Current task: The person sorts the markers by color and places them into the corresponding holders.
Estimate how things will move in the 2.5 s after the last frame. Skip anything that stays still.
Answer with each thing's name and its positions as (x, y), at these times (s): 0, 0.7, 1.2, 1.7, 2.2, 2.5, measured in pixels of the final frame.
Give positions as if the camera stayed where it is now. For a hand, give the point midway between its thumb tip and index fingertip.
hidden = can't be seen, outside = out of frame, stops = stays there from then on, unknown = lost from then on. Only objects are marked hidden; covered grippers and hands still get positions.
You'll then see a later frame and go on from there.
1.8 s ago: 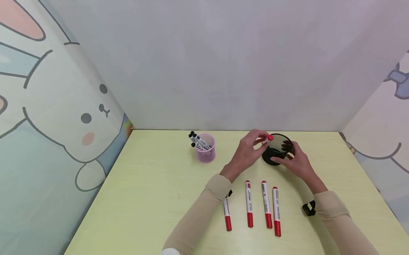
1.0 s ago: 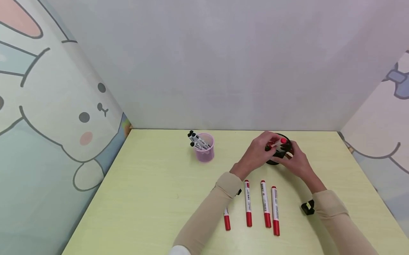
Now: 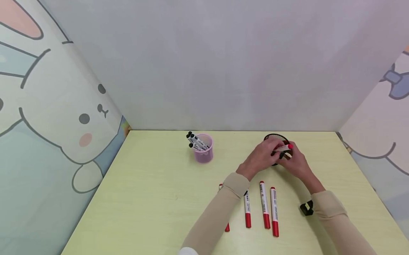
left hand: (285, 151) (287, 152) (287, 151) (282, 152) (276, 154) (272, 156)

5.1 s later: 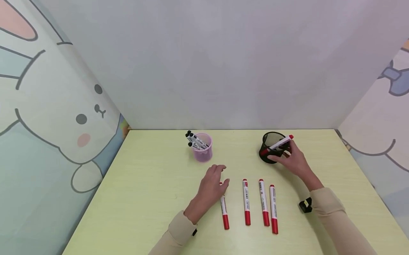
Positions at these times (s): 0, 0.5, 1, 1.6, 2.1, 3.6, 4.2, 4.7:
white marker with red cap: (224, 206) (224, 206) (224, 206) (222, 206) (221, 204) (228, 183) (234, 172) (237, 164)
left hand: (228, 175) (222, 185) (222, 193) (223, 195) (221, 196) (229, 174) (236, 166) (240, 161)

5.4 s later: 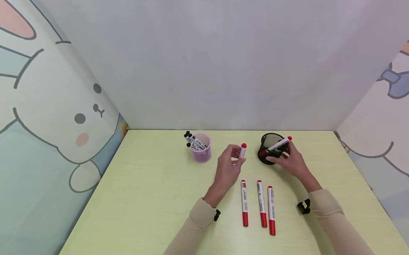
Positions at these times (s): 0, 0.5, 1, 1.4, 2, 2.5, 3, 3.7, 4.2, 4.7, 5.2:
white marker with red cap: (241, 157) (246, 152) (250, 147) (254, 144) (261, 140) (268, 139) (279, 144) (281, 146) stops
left hand: (245, 155) (251, 151) (257, 146) (261, 142) (270, 138) (278, 138) (285, 144) (286, 147) stops

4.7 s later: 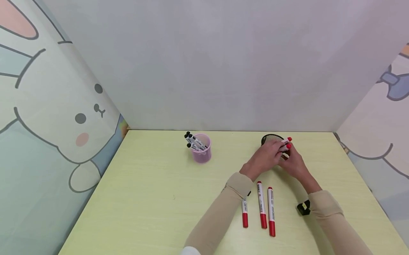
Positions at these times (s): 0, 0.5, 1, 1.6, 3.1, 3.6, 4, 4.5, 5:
left hand: (287, 149) (287, 149) (282, 149) (274, 153) (256, 168) (251, 176) (246, 184) (244, 193) (244, 195)

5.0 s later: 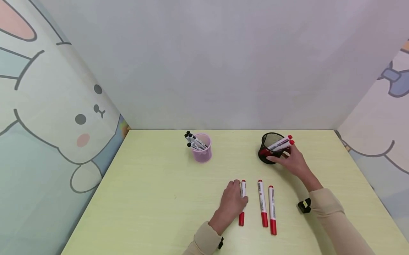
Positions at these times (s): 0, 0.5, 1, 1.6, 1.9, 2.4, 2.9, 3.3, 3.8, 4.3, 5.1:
white marker with red cap: (242, 203) (243, 199) (244, 190) (248, 176) (250, 165) (254, 155) (257, 146) (259, 140) (266, 135) (277, 135) (282, 142)
left hand: (245, 194) (246, 193) (247, 181) (252, 168) (254, 162) (259, 153) (261, 144) (265, 138) (274, 133) (285, 134) (286, 144)

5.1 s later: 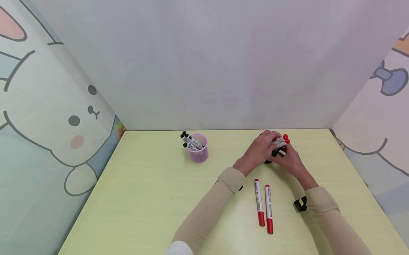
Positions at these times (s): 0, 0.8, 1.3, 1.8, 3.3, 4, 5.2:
left hand: (282, 143) (281, 146) (280, 145) (278, 148) (263, 175) (260, 192) (260, 194)

